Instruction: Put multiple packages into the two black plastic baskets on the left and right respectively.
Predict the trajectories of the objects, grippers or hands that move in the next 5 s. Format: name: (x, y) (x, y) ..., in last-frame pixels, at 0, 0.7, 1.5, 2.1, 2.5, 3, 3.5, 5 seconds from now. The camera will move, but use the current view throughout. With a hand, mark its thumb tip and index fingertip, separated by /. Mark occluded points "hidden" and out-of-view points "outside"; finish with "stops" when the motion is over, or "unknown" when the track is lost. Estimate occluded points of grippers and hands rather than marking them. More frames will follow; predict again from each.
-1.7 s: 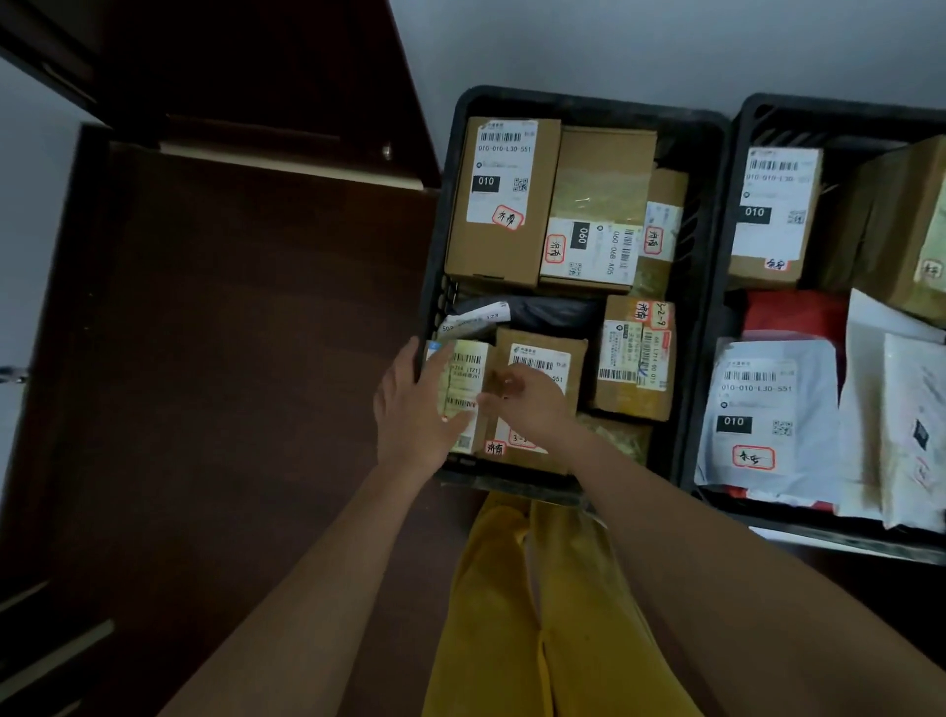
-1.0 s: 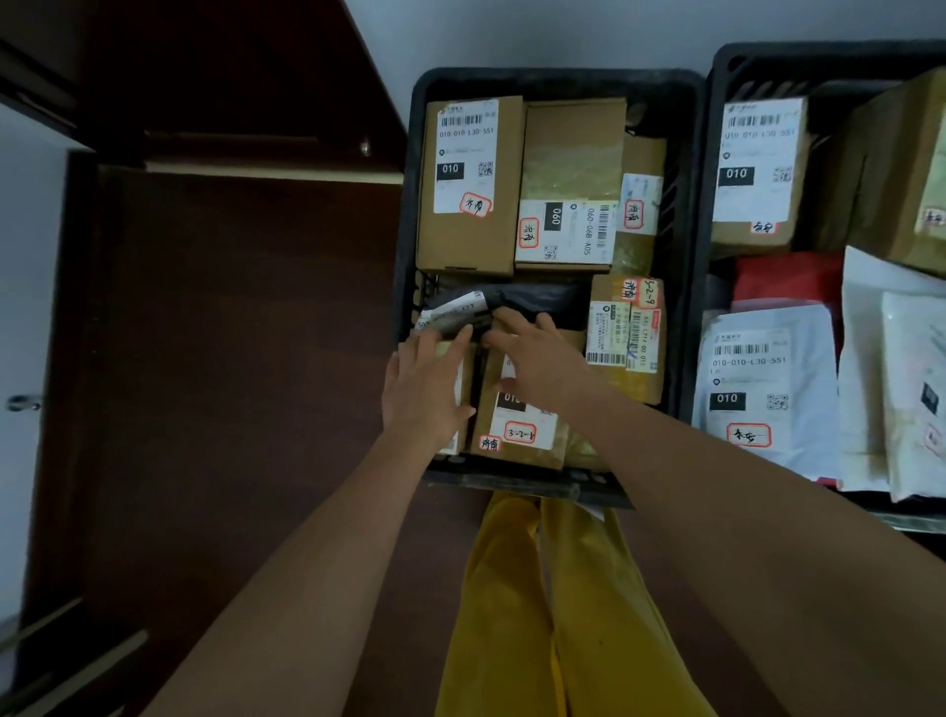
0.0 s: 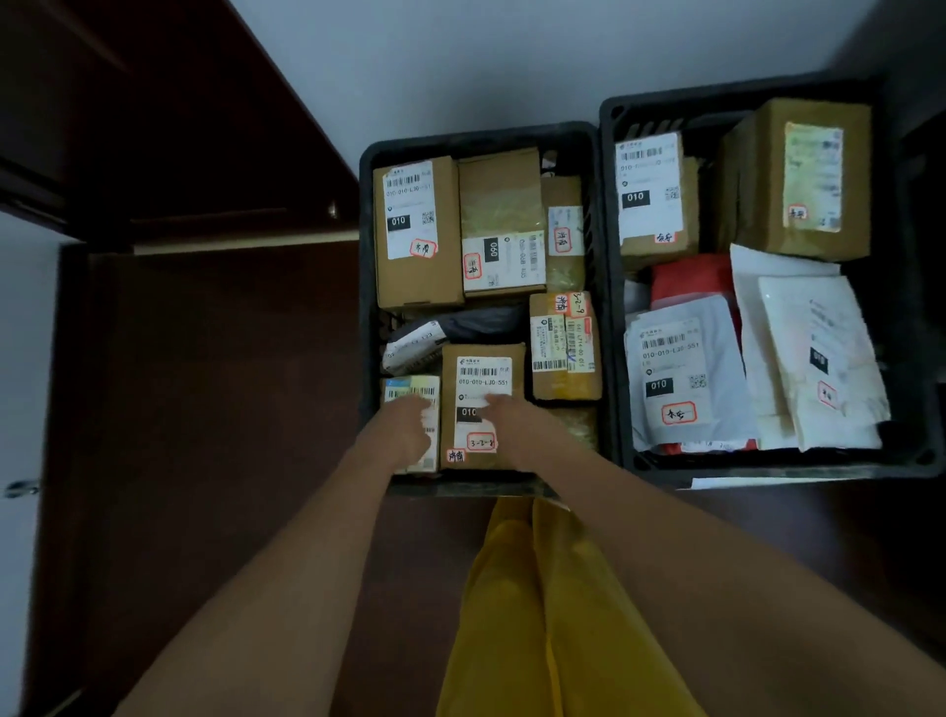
left hand: (417, 431)/(422, 393) (685, 301)/(710, 139) unknown
right hand: (506, 437)/(478, 400) (774, 374)/(892, 225) unknown

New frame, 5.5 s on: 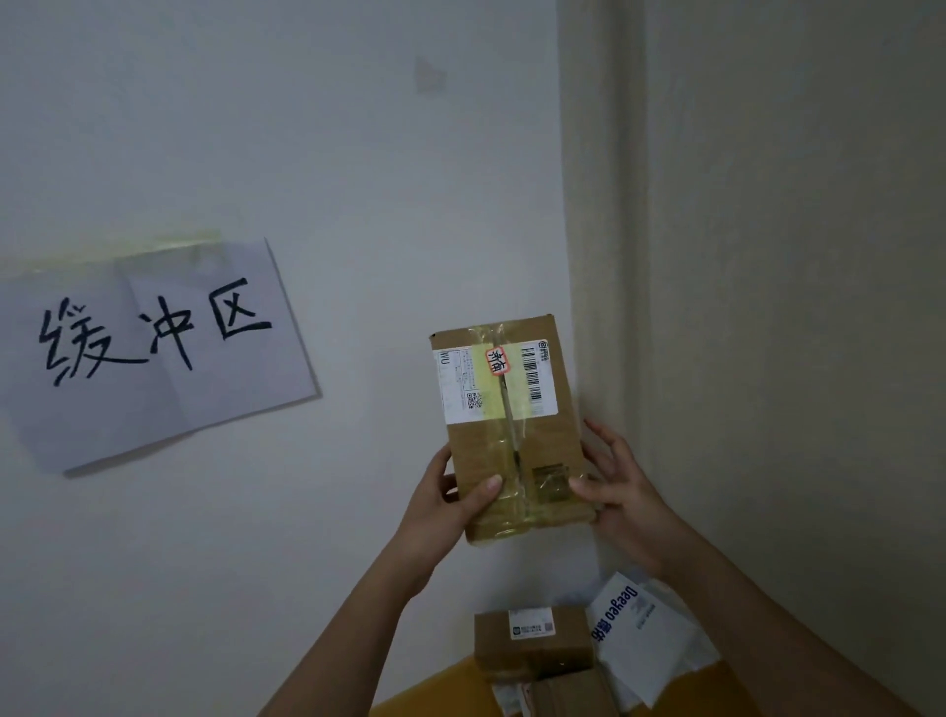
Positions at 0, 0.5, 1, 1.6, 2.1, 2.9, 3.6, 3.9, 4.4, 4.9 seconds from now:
large taped cardboard box with dark seam: (511, 427) (468, 422) (509, 431) (463, 485) (362, 615) outside hidden hidden hidden hidden
left hand: (501, 479)/(470, 438) (514, 482)/(444, 446) (449, 488)/(414, 447) (398, 524)/(376, 518) (294, 637)/(263, 674) outside unknown
right hand: (565, 488)/(577, 416) (532, 450)/(546, 407) (585, 433)/(576, 413) (539, 470)/(538, 440) (415, 573)/(424, 544) outside unknown

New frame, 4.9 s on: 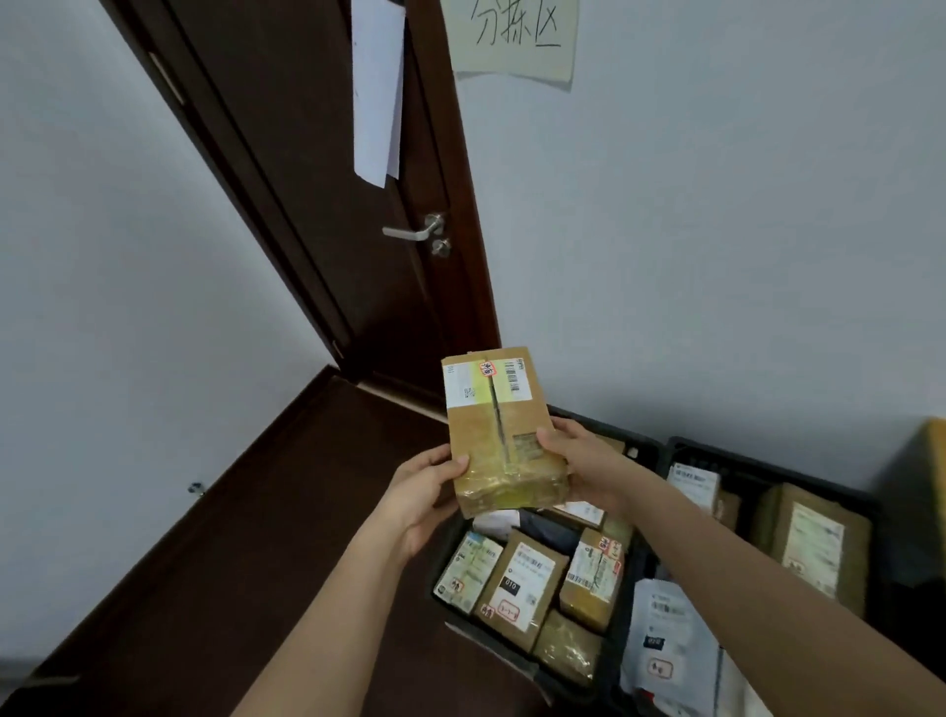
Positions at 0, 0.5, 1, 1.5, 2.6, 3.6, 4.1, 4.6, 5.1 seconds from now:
large taped cardboard box with dark seam: (504, 430) (554, 455) (583, 470) (583, 450) (581, 453) hidden hidden hidden hidden
left hand: (469, 462)/(466, 446) (511, 465)/(516, 447) (555, 489)/(553, 474) (571, 486)/(575, 471) (586, 495)/(583, 428) outside unknown
right hand: (534, 433)/(538, 421) (581, 479)/(593, 473) (611, 489)/(618, 485) (593, 503)/(607, 460) (616, 519)/(652, 460) unknown

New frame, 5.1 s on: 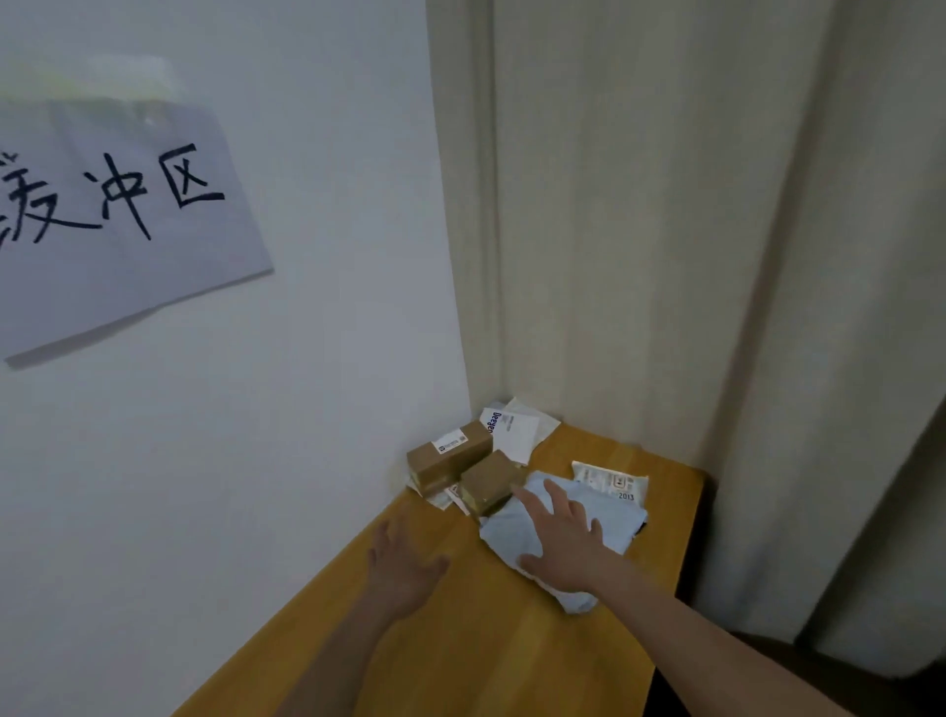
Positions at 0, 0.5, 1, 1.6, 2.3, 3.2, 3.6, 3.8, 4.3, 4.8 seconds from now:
oblong cardboard box with central label: (449, 455) (449, 455) (451, 453) (449, 468) (455, 405) (403, 347) (373, 348) (365, 372) (383, 437) (338, 464)
left hand: (449, 548)/(402, 502) (468, 443)/(427, 427) (454, 442)/(416, 432) (439, 446)/(407, 455) (435, 382)/(434, 391) (385, 374)/(374, 371) (355, 372)/(336, 369) (334, 366)/(316, 365) (345, 354)/(321, 343) (339, 479)/(302, 450)
right hand: (513, 553)/(514, 480) (510, 430)/(506, 395) (491, 430)/(487, 404) (480, 444)/(478, 418) (484, 365)/(485, 356) (486, 327)/(477, 310) (462, 338)/(454, 322) (451, 341)/(446, 330) (430, 410)/(405, 380) (390, 445)/(369, 416)

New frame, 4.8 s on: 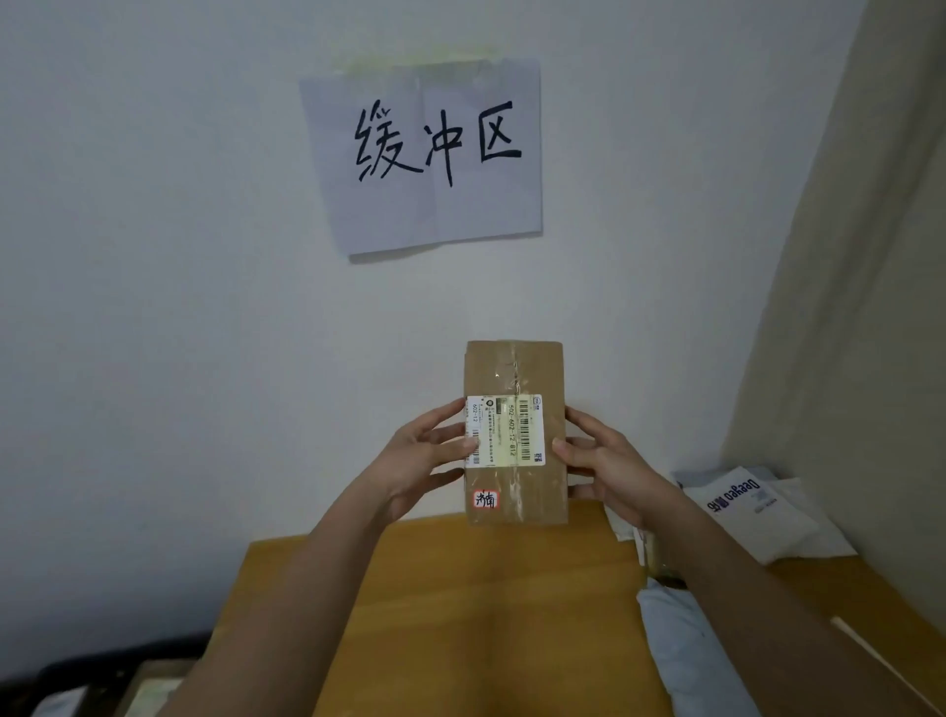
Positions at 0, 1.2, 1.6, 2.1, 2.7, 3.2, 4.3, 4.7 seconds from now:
oblong cardboard box with central label: (514, 432) outside outside outside outside outside outside outside
left hand: (480, 446)/(473, 404) outside outside outside outside outside outside outside
right hand: (547, 444)/(550, 405) outside outside outside outside outside outside outside

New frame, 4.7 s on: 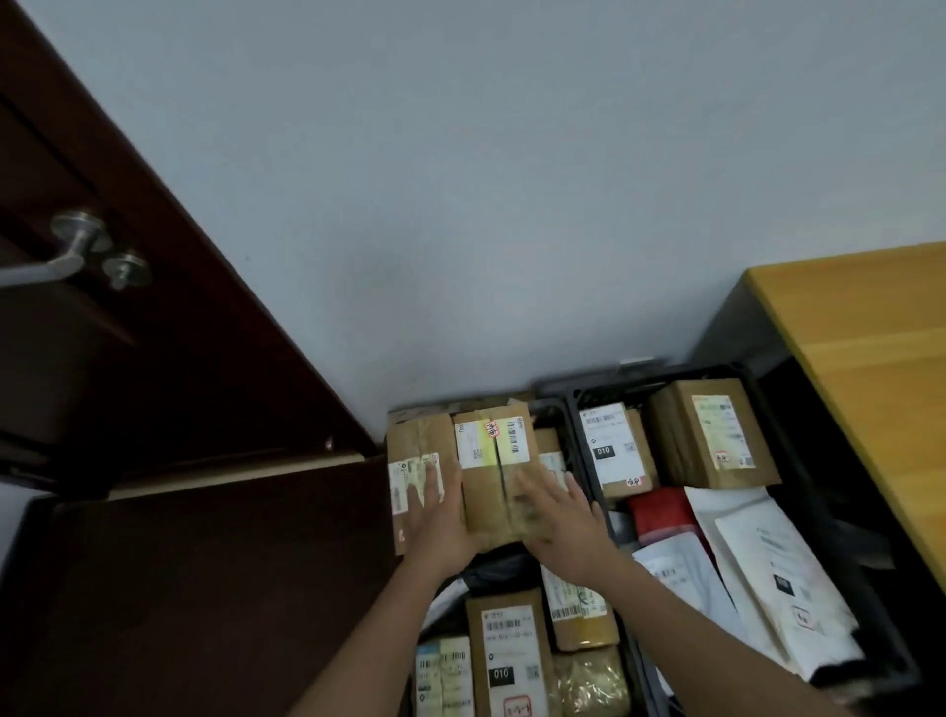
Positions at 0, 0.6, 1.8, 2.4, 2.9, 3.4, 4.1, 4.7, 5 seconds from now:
left hand: (501, 530)/(453, 454) (773, 530)/(726, 405) outside outside outside outside outside outside outside
right hand: (529, 535)/(516, 466) (809, 541)/(845, 446) outside outside outside outside outside outside outside

